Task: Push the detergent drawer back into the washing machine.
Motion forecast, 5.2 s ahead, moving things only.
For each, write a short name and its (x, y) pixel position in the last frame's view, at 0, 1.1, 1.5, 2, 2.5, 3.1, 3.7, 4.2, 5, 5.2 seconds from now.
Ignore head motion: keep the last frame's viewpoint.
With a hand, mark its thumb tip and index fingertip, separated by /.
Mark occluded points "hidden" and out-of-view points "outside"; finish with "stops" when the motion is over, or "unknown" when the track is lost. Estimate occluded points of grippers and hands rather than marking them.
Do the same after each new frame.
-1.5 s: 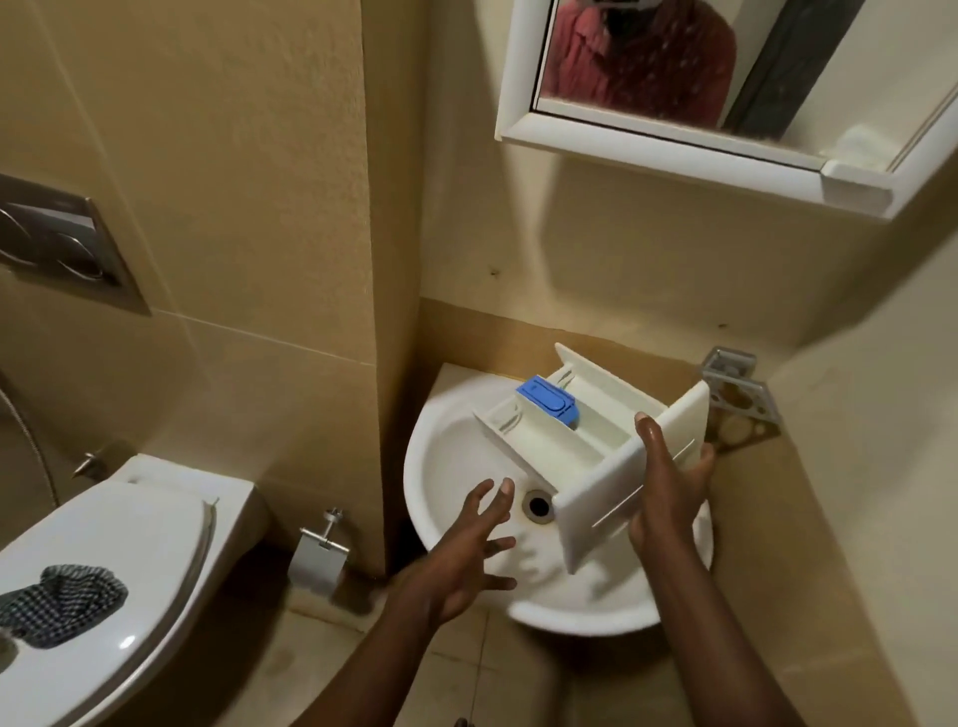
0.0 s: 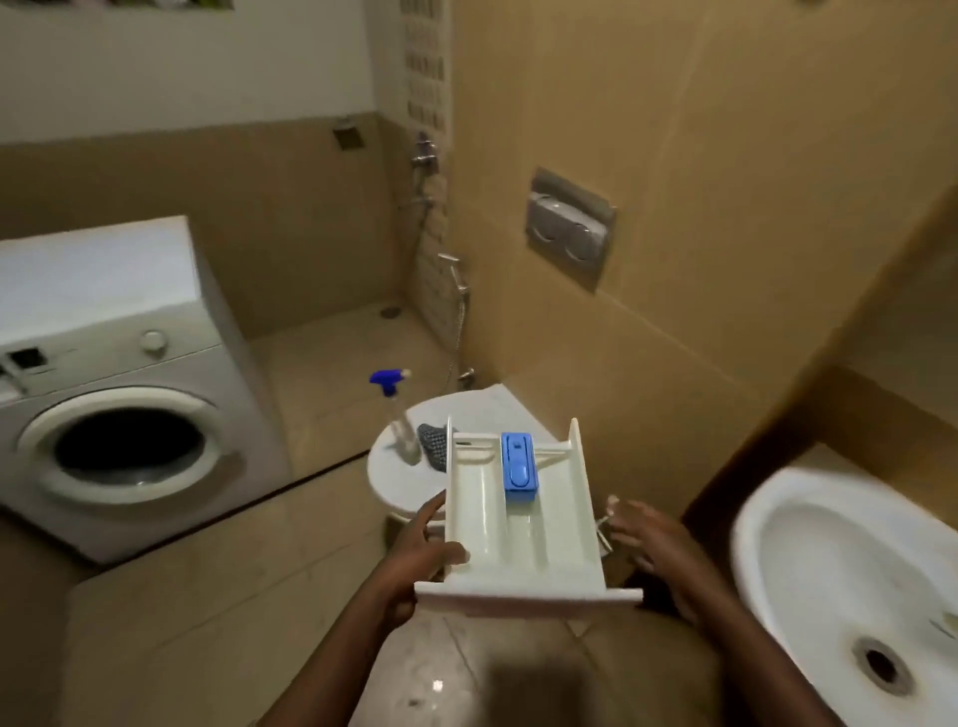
white detergent drawer with blue insert: (519, 528) (45, 473) outside outside outside outside outside outside outside outside
left hand: (469, 561)/(458, 493) outside outside outside outside outside outside outside outside outside
right hand: (611, 500)/(605, 504) (102, 454)/(103, 459) (51, 407)/(51, 415) outside outside outside outside outside outside outside

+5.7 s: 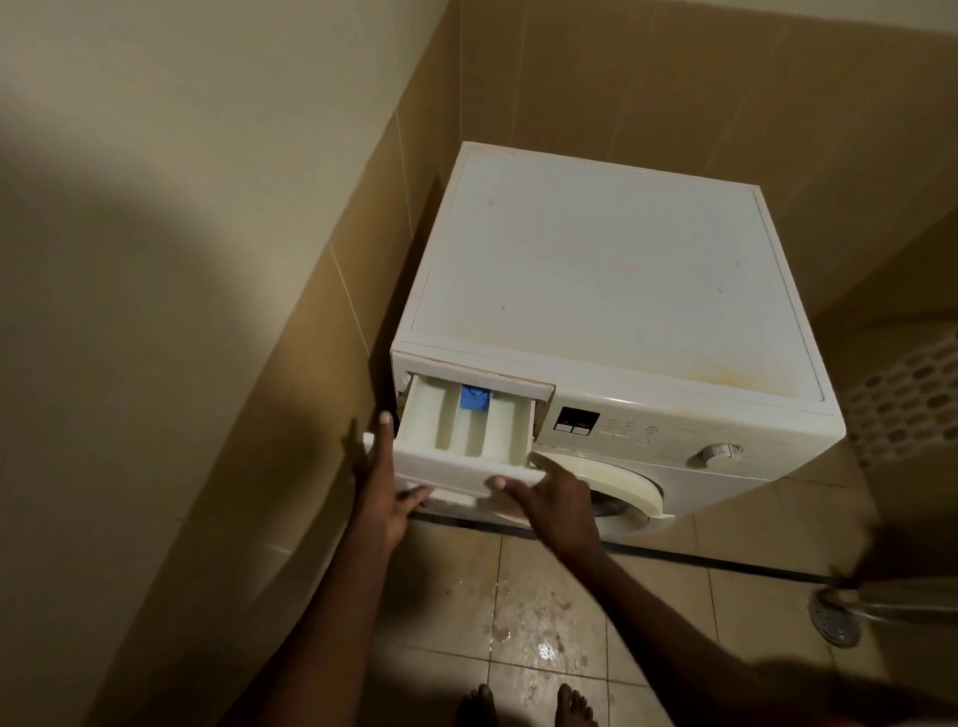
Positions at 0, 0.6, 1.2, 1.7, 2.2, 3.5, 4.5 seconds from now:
white detergent drawer with blue insert: (464, 438) (462, 419) (464, 400) (468, 402) (468, 399) (460, 455) (460, 448)
left hand: (398, 422)/(380, 437) (442, 409)/(436, 418) (455, 362)/(435, 392) (459, 363)/(446, 397) (486, 360)/(457, 389) (472, 484)/(449, 486) (462, 473)/(435, 472)
right hand: (498, 482)/(530, 458) (500, 432)/(555, 350) (508, 397)/(549, 356) (518, 372)/(553, 350) (570, 369)/(602, 341) (571, 386)/(599, 344) (568, 394)/(600, 344)

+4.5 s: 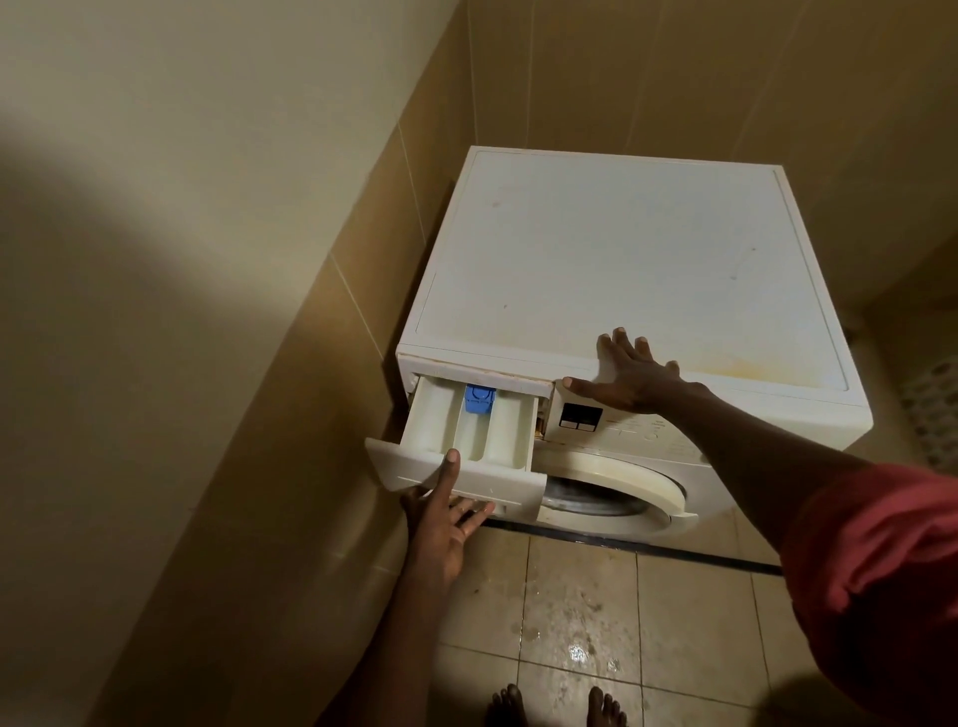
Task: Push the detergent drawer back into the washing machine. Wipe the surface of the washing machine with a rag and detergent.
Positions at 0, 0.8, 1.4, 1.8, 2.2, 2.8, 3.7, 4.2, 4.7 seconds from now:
white detergent drawer with blue insert: (465, 442) (470, 420) (474, 403) (474, 396) (464, 402) stops
left hand: (462, 466)/(441, 466) (474, 415)/(454, 415) (483, 378)/(472, 386) (481, 372)/(469, 391) (512, 377)/(502, 388) (757, 485)/(760, 486) outside outside outside
right hand: (566, 386)/(603, 336) (567, 372)/(602, 337) (567, 367)/(602, 336) (571, 360)/(600, 334) (620, 453)/(640, 396) (839, 626)/(871, 576) outside outside outside

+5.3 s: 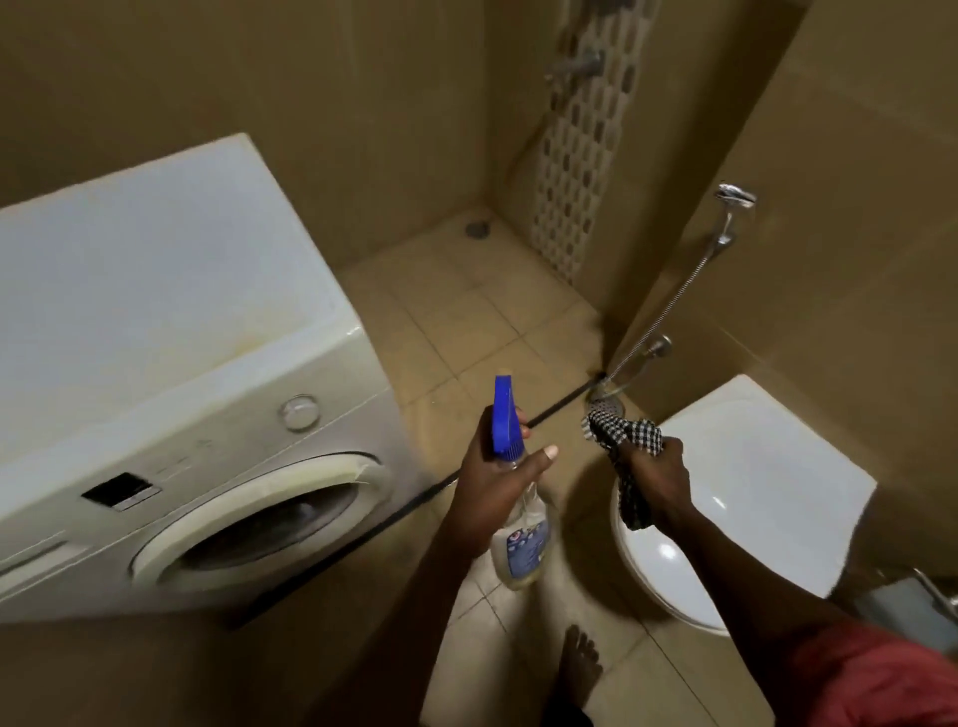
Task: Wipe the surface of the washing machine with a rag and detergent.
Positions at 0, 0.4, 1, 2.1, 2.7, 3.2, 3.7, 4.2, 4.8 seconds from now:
clear spray bottle with blue nozzle: (515, 502) (254, 580) outside outside outside outside outside outside (13, 637)
black and white checkered rag: (627, 454) (396, 422) (114, 472) outside outside outside outside outside (109, 368)
left hand: (557, 450)/(530, 422) (261, 491)/(234, 497) outside outside outside outside outside outside (37, 539)/(7, 555)
right hand: (612, 441)/(638, 447) (355, 404)/(390, 407) (32, 421)/(58, 436) outside outside outside outside outside (66, 329)/(61, 313)

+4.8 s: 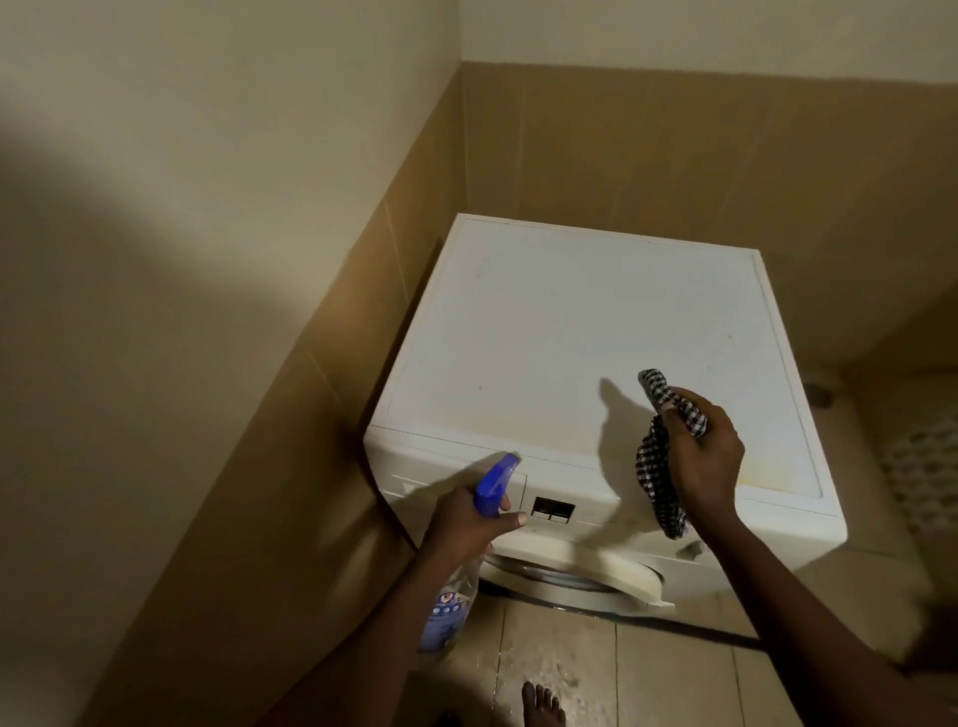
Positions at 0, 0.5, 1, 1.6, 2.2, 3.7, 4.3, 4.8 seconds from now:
clear spray bottle with blue nozzle: (463, 567) (513, 583) (448, 574) (388, 576) (350, 586) (492, 577) (607, 601) (718, 611)
black and white checkered rag: (665, 447) (669, 481) (555, 476) (527, 482) (474, 464) (733, 484) (832, 530) (916, 577)
left hand: (525, 520)/(505, 516) (583, 541)/(563, 532) (496, 515)/(479, 502) (419, 505)/(405, 512) (374, 508)/(365, 494) (557, 529)/(539, 520) (687, 562)/(658, 550) (819, 576)/(777, 566)
right hand: (672, 407)/(670, 390) (667, 468)/(667, 444) (527, 490)/(515, 450) (502, 498)/(484, 460) (446, 478)/(428, 447) (745, 450)/(740, 418) (842, 504)/(840, 469) (932, 549)/(935, 511)

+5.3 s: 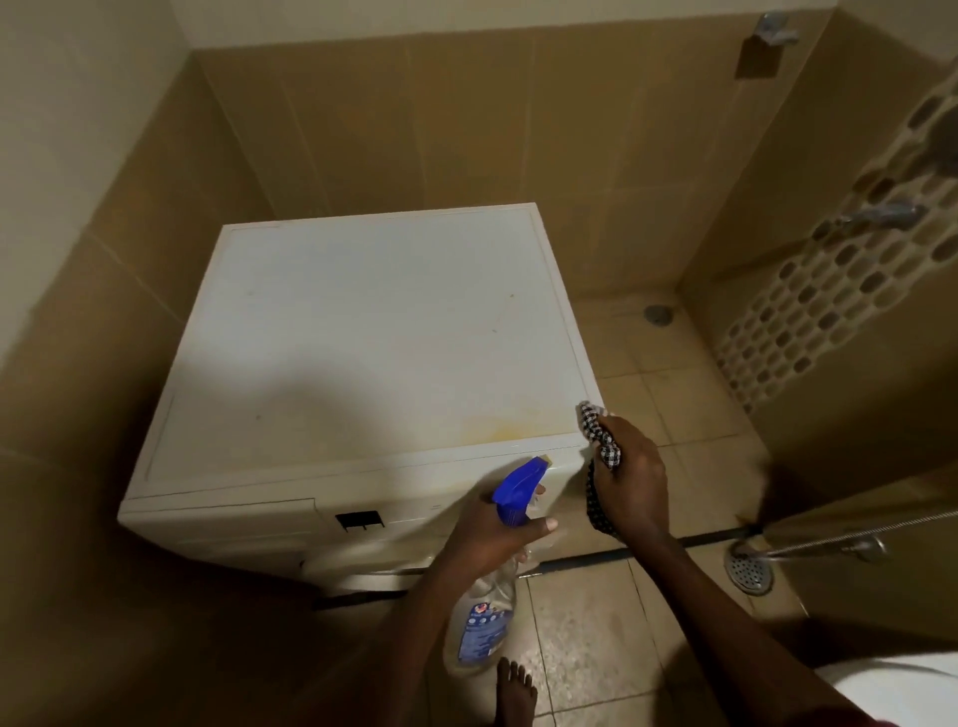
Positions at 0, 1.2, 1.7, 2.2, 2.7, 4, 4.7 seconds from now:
clear spray bottle with blue nozzle: (493, 577) (335, 627) (294, 651) (247, 668) (222, 667) (463, 580) (403, 598)
black and white checkered rag: (602, 459) (426, 483) (365, 491) (323, 510) (307, 510) (582, 470) (527, 447)
left hand: (559, 524)/(543, 487) (381, 549)/(366, 545) (336, 559)/(319, 559) (284, 569)/(272, 567) (265, 572)/(251, 566) (534, 509)/(504, 520) (457, 532)/(441, 524)
right hand: (604, 451)/(600, 413) (423, 520)/(407, 477) (336, 510)/(324, 480) (291, 535)/(283, 504) (284, 535)/(268, 507) (593, 451)/(583, 415) (511, 470)/(512, 434)

